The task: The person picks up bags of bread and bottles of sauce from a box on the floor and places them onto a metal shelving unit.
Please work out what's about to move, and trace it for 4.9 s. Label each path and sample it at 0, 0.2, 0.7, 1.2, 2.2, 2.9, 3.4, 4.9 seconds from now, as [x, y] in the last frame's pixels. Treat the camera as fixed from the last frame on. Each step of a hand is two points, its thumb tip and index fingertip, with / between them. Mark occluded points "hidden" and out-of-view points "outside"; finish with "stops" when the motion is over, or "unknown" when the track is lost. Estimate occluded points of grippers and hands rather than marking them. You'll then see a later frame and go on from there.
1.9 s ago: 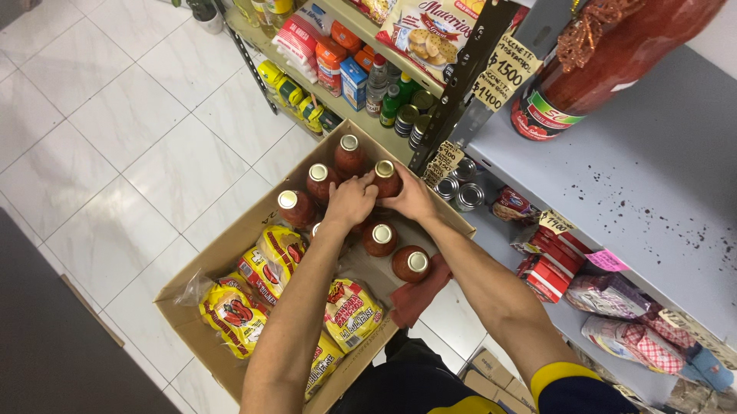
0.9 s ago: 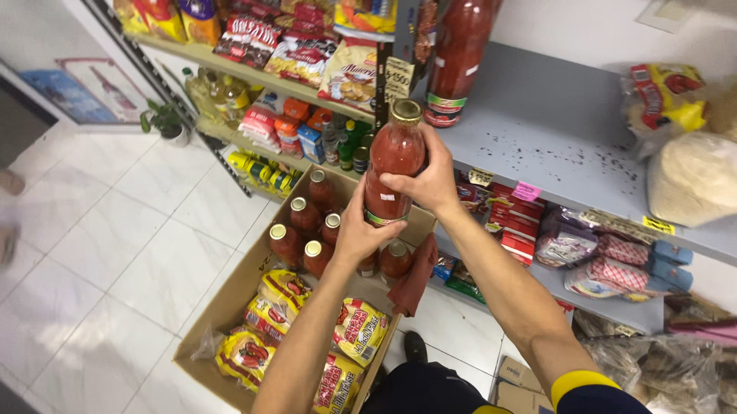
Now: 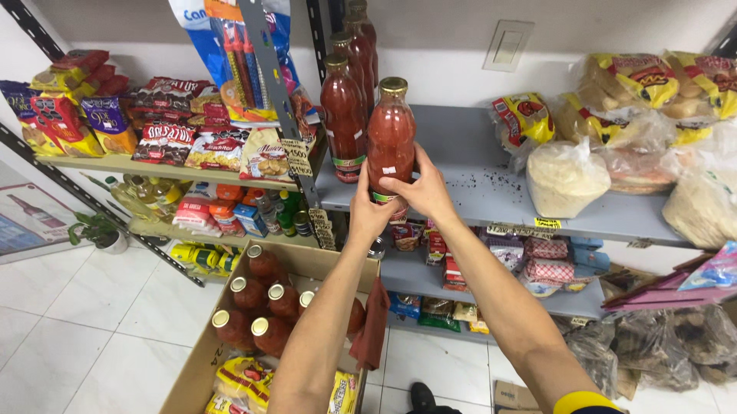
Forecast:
tomato sauce bottle with green label: [390, 147] [391, 143] [393, 134] [393, 131] [384, 100] [385, 91] [388, 84] [384, 106]
left hand: [409, 193]/[368, 154] [412, 187]/[372, 148] [402, 190]/[367, 154] [391, 203]/[341, 158] [367, 177]/[323, 153] [357, 168]/[325, 150] [355, 168]/[325, 150] [356, 219]/[336, 196]
right hand: [376, 180]/[406, 137] [376, 176]/[404, 135] [377, 174]/[410, 135] [376, 180]/[407, 153] [369, 146]/[397, 126] [373, 138]/[400, 119] [377, 129]/[400, 114] [387, 167]/[402, 154]

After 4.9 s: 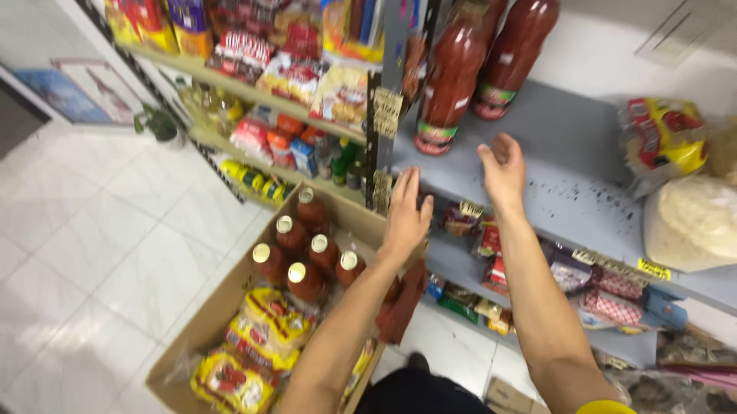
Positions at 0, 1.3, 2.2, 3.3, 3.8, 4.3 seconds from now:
tomato sauce bottle with black label: [312, 210] [312, 210] [308, 222] [319, 181] [361, 257] [423, 279]
left hand: [427, 198]/[412, 167] [344, 310]/[333, 296] [342, 308]/[337, 298] [333, 308]/[329, 295] [384, 329]/[331, 280] [423, 349]/[395, 297]
right hand: [478, 148]/[499, 137] [311, 235]/[319, 202] [306, 242]/[311, 212] [312, 215]/[323, 169] [343, 283]/[366, 228] [403, 329]/[443, 264]

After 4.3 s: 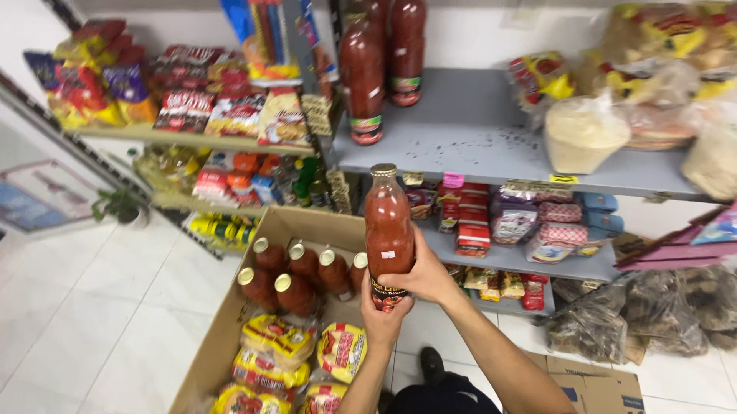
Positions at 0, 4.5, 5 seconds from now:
tomato sauce bottle with black label: [388, 237] [408, 69] [398, 101]
right hand: [381, 278]/[400, 219] [390, 117]/[421, 96] [372, 179]/[375, 171]

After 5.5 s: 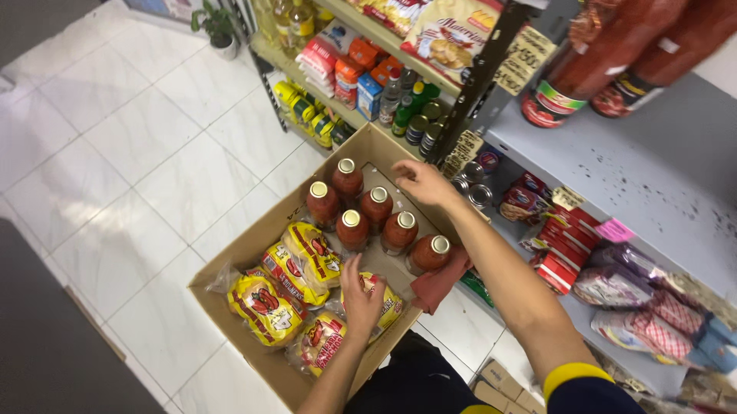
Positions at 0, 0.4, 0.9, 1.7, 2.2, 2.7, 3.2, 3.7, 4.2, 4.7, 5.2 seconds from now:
tomato sauce bottle with black label: [348, 181] [348, 181] [341, 171] [349, 132] [371, 154] [377, 234] [388, 253] [442, 246] [636, 196] [688, 109] [687, 76]
left hand: [381, 278]/[364, 256] [372, 264]/[353, 250] [377, 258]/[357, 246] [383, 259]/[365, 244] [384, 247]/[343, 220] [402, 296]/[363, 244] [407, 308]/[376, 263] [444, 305]/[421, 255] [477, 305]/[459, 252] [466, 308]/[461, 274] [463, 307]/[458, 279]
right hand: [397, 181]/[391, 171] [359, 189]/[347, 159] [347, 197]/[329, 160] [349, 160]/[344, 111] [360, 170]/[371, 108] [363, 231]/[376, 187] [380, 239]/[391, 206] [412, 281]/[455, 226] [563, 226]/[637, 180] [620, 133]/[717, 98] [620, 105]/[712, 71]

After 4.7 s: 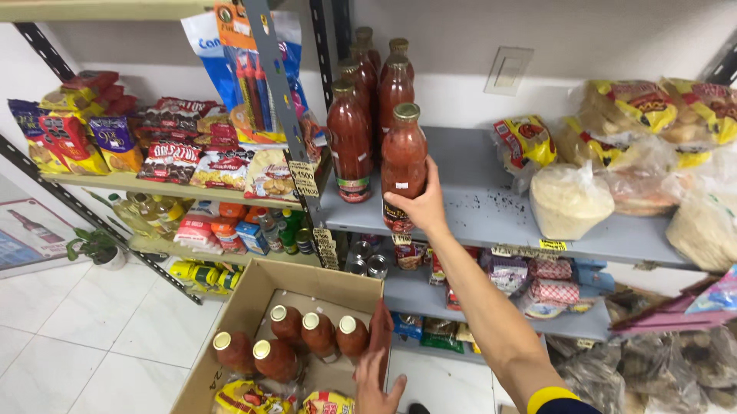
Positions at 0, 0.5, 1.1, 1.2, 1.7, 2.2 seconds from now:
tomato sauce bottle with black label: [403, 168] [394, 152] [395, 141] [395, 140] [394, 135] [393, 130]
right hand: [386, 194]/[421, 152] [379, 178]/[414, 139] [379, 188]/[406, 164] [379, 188]/[406, 163] [380, 183]/[407, 156] [378, 178]/[403, 153]

